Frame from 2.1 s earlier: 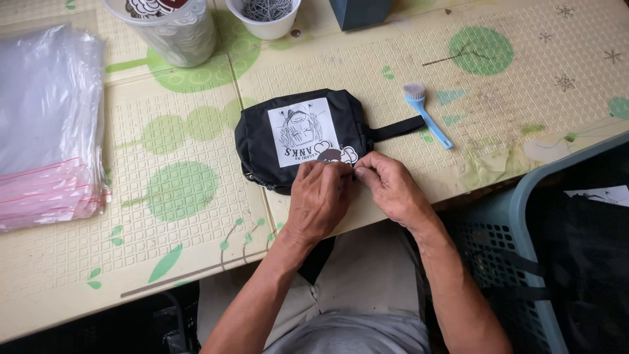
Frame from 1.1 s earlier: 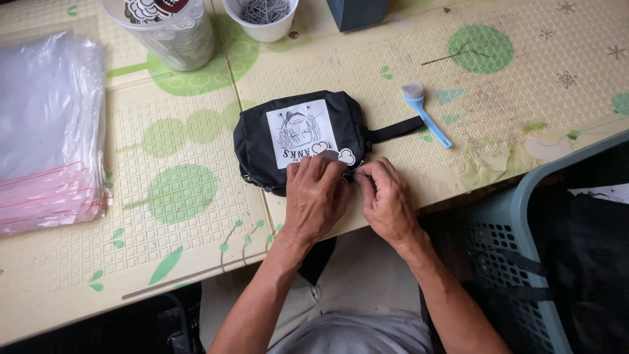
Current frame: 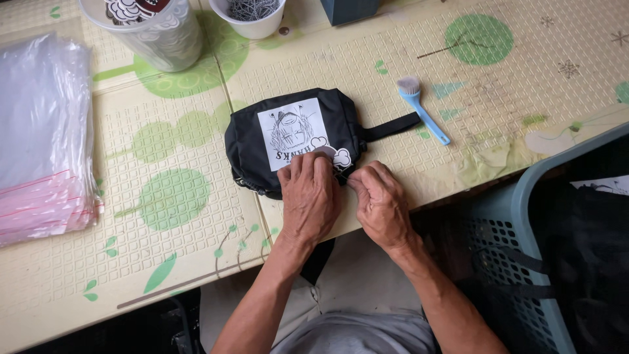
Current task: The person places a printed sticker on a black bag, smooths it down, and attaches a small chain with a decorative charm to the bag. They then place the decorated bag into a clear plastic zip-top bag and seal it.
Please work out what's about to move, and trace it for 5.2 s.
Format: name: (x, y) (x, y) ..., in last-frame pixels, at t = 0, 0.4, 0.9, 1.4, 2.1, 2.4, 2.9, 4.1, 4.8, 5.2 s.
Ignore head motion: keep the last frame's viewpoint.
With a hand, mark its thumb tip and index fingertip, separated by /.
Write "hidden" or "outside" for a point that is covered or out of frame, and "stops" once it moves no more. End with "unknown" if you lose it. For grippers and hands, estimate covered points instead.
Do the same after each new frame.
skull-and-crossbones charm tag: (328, 156) (329, 156) (322, 148) (316, 146) (324, 156) stops
left hand: (329, 177)/(327, 174) (327, 175)/(327, 175) (300, 183)/(263, 149) (276, 161)/(245, 148) (231, 133)/(225, 136) (232, 132)/(224, 137) (231, 132)/(225, 138) (229, 130)/(224, 138) stops
right hand: (350, 177)/(352, 184) (352, 175)/(353, 181) (329, 170)/(323, 146) (330, 143)/(320, 129) outside outside outside outside outside outside

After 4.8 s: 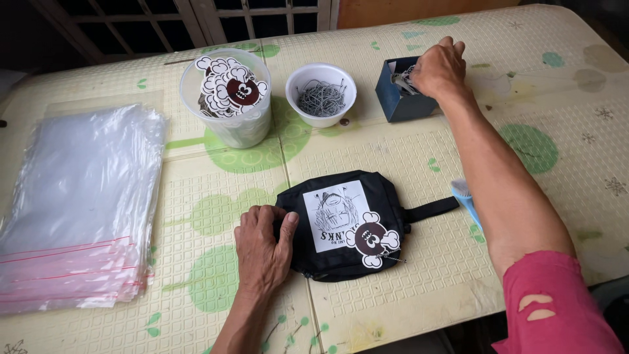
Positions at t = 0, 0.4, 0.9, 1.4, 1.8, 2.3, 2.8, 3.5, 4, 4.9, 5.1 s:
black zip pouch with strap: (339, 224) (342, 224) (341, 224) (338, 229) (343, 228) (343, 228) (343, 228) (343, 228) (339, 226) (340, 222) (352, 218)
small NAWRI sticker: hidden hidden (413, 57) (355, 176) (304, 230) (280, 214) (284, 216) (290, 215) (324, 218) (337, 232) (337, 232)
left hand: (292, 216)/(286, 221) (292, 215)/(286, 220) (291, 215)/(286, 219) (280, 219)/(272, 216) (310, 239)/(297, 222) (286, 218)/(268, 200) (269, 212)/(267, 201) (268, 212)/(271, 204) (295, 221)/(290, 205) (285, 219)/(279, 203) (271, 223)/(267, 205)
right hand: (417, 76)/(420, 79) (419, 72)/(422, 40) (429, 45)/(426, 48) (369, 168)/(365, 160) (306, 214)/(303, 205) (287, 217)/(286, 202) (296, 211)/(293, 204) (310, 210)/(305, 204) (336, 208)/(330, 209) (375, 204)/(386, 182) (388, 210)/(396, 190)

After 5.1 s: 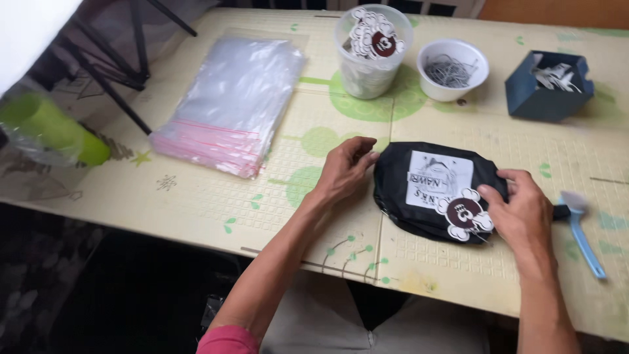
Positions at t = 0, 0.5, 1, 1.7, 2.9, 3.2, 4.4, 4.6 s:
clear zip-top bag: hidden (239, 102) (237, 106) (287, 164) (314, 164) (302, 160) (317, 163) (321, 163)
left hand: (377, 155)/(376, 142) (225, 122)/(228, 122) (229, 124)/(233, 126) (357, 187)/(338, 179) (358, 176)/(354, 178) (358, 172)/(350, 175) (345, 158)/(347, 152) (356, 163)/(359, 157)
right hand: (484, 189)/(499, 175) (485, 191)/(502, 179) (486, 190)/(502, 177) (488, 192)/(503, 178) (369, 165)/(376, 164) (357, 161)/(361, 155) (379, 224)/(384, 194) (405, 219)/(411, 202)

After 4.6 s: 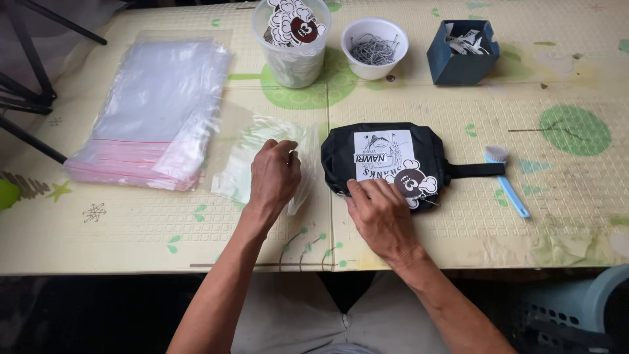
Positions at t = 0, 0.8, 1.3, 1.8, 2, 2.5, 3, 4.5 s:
black zip pouch with strap: (384, 166) (382, 172) (370, 170) (363, 173) (362, 173) (345, 172) (350, 171) (339, 185)
clear zip-top bag: (258, 161) (265, 159) (267, 168) (256, 173) (258, 174) (256, 175) (264, 179) (269, 183)
left hand: (293, 154)/(296, 148) (322, 157)/(323, 150) (329, 164)/(326, 159) (323, 128)/(324, 120) (335, 191)/(329, 120) (334, 219)/(334, 127) (345, 210)/(337, 124) (346, 140)/(351, 131)
right hand: (349, 200)/(350, 182) (359, 207)/(343, 196) (332, 205)/(337, 186) (367, 222)/(379, 199) (399, 231)/(422, 188) (380, 215)/(390, 183) (392, 208)/(404, 179) (381, 164)/(389, 146)

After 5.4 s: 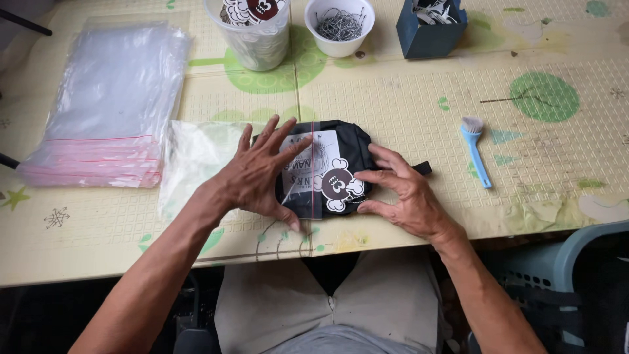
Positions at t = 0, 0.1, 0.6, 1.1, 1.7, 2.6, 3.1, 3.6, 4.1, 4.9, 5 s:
black zip pouch with strap: (314, 170) (311, 171) (304, 170) (301, 170) (296, 170) (281, 169) (276, 174) (272, 179) (335, 157) (311, 157) (306, 157)
skull-and-crossbones charm tag: (338, 184) (334, 185) (324, 183) (319, 186) (309, 188) (322, 173) stops
clear zip-top bag: (241, 172) (241, 172) (237, 170) (238, 174) (239, 173) (233, 167) (243, 176) (251, 181) (323, 157) (325, 157) (320, 157)
left hand: (305, 236)/(313, 136) (309, 234)/(318, 139) (325, 230)/(324, 137) (321, 234)/(327, 143) (320, 232)/(312, 156) (304, 209)/(305, 122) (323, 211)/(312, 120) (331, 208)/(320, 122) (238, 133)/(198, 112) (265, 157)/(250, 150) (259, 161)/(240, 147)
right hand: (357, 208)/(355, 175) (353, 207)/(350, 178) (334, 199)/(338, 173) (330, 201)/(337, 180) (322, 202)/(315, 171) (333, 187)/(335, 169) (337, 175)/(336, 160) (309, 170)/(327, 156) (395, 149)/(400, 148) (382, 149)/(386, 148) (385, 144)/(386, 143)

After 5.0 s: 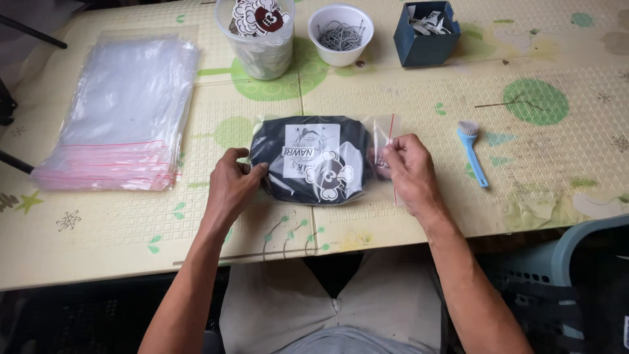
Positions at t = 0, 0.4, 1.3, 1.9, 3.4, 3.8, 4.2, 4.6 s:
left hand: (265, 164)/(247, 152) (264, 173)/(254, 157) (263, 170)/(252, 156) (265, 170)/(252, 156) (273, 144)/(248, 131) (372, 122)/(376, 123) (399, 105)/(402, 102) (391, 106)/(395, 106)
right hand: (385, 146)/(386, 145) (370, 156)/(384, 164) (345, 144)/(349, 137) (334, 149)/(337, 140) (340, 158)/(348, 145) (350, 167)/(356, 151) (356, 161)/(353, 149) (343, 165)/(339, 154)

